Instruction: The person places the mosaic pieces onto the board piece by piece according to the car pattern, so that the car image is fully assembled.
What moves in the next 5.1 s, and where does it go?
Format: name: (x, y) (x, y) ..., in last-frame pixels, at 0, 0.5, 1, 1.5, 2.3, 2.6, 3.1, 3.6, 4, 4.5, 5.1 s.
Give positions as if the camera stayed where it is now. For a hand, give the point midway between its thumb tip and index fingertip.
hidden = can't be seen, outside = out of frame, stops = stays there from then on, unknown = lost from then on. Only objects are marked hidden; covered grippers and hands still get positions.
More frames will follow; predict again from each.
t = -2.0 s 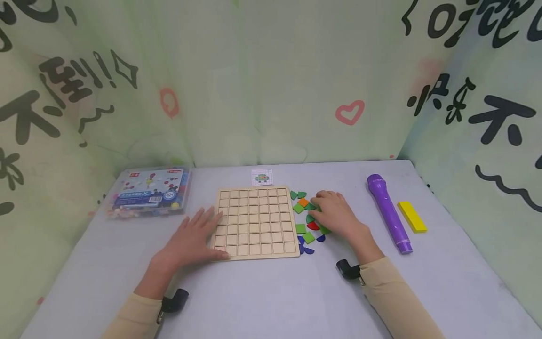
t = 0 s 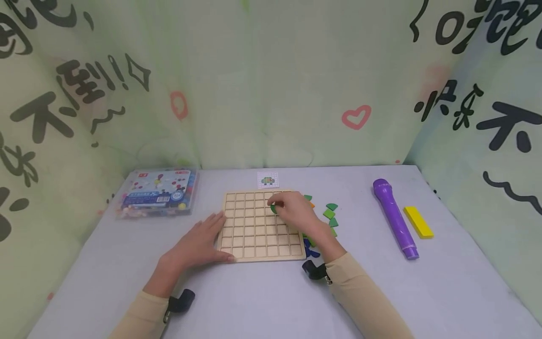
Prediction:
dark green quarter-circle tile: (274, 208) (253, 208) (249, 212) stops
light green square tile: (304, 212) (304, 212) (304, 212) (304, 212) (304, 212) (304, 212) (296, 203) (272, 205) (260, 209) stops
right hand: (279, 204) (260, 204) (259, 209) (274, 206) (310, 206) (311, 209) (306, 201) (280, 201) (270, 205) (268, 211) (292, 195)

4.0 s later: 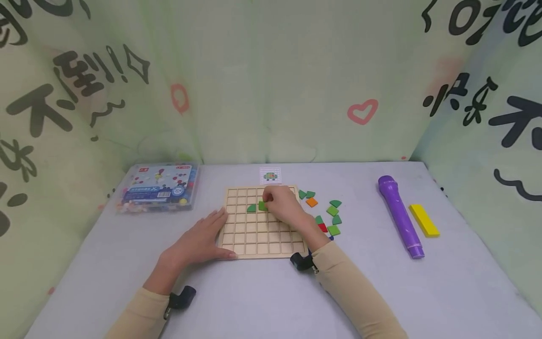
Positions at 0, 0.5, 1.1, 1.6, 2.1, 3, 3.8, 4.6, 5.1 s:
dark green quarter-circle tile: (310, 194) (310, 194) (309, 194) (309, 194) (308, 193) (274, 204) (271, 207) stops
right hand: (272, 202) (271, 208) (295, 191) (317, 192) (315, 192) (281, 198) (282, 207) (310, 190) (310, 190)

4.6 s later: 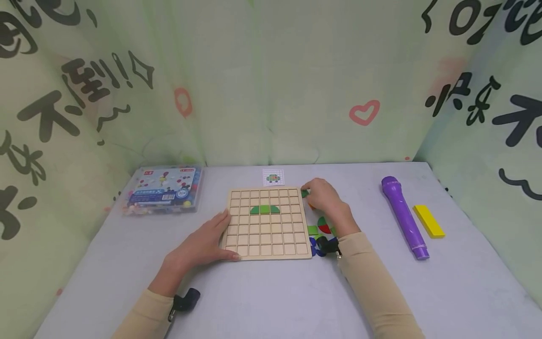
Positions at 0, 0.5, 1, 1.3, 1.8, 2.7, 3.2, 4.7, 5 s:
dark green quarter-circle tile: (304, 193) (305, 195) (279, 199) (265, 207) (245, 216) stops
right hand: (313, 192) (313, 192) (287, 196) (272, 203) (254, 212) (260, 214) (280, 201) (342, 211) (339, 207)

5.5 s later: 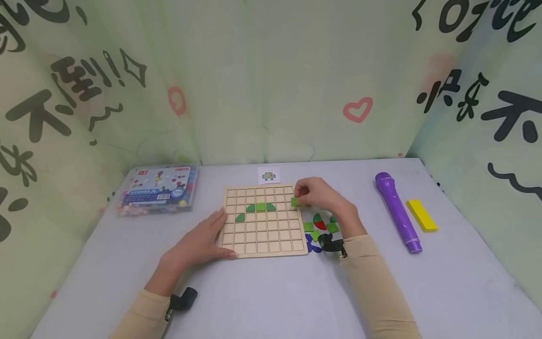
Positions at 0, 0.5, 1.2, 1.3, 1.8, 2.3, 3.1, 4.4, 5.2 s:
light green square tile: (295, 202) (259, 213) (250, 216) stops
orange square tile: (309, 201) (309, 201) (309, 201) (309, 201) (309, 201) (307, 200) (303, 198) (261, 216) (261, 216)
right hand: (303, 201) (269, 210) (261, 215) (262, 218) (275, 209) (307, 196) (306, 200) (269, 213) (290, 213)

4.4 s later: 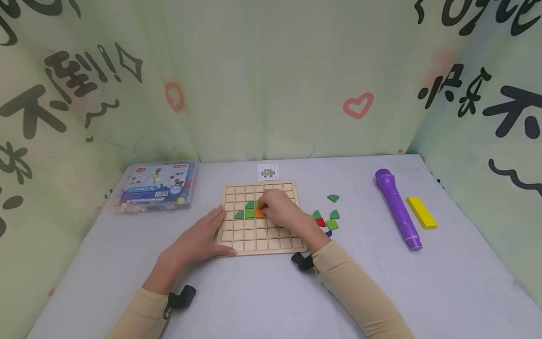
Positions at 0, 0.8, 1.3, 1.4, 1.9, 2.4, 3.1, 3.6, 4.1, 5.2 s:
red quarter-circle tile: (321, 222) hidden hidden hidden (318, 222) (315, 217) (289, 212) (272, 209) (270, 211) (271, 213)
right hand: (268, 211) (289, 211) (318, 220) (323, 221) (326, 223) (326, 218) (297, 209) (279, 205) (275, 207) (300, 199)

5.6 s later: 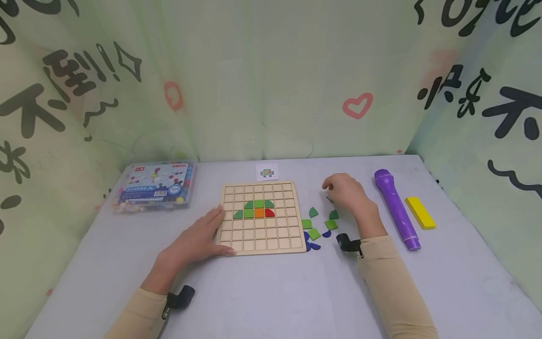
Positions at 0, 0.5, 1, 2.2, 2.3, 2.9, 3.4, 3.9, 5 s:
dark green quarter-circle tile: (329, 198) (330, 198) (313, 198) (279, 211) (279, 212) (281, 212) (281, 212) (281, 212) hidden
dark green quarter-circle tile: (313, 212) (313, 212) (313, 212) hidden hidden hidden (311, 212) (310, 210) (257, 228)
right hand: (332, 190) (339, 195) (322, 197) (284, 207) (284, 208) (297, 206) (318, 209) (318, 208) (260, 222)

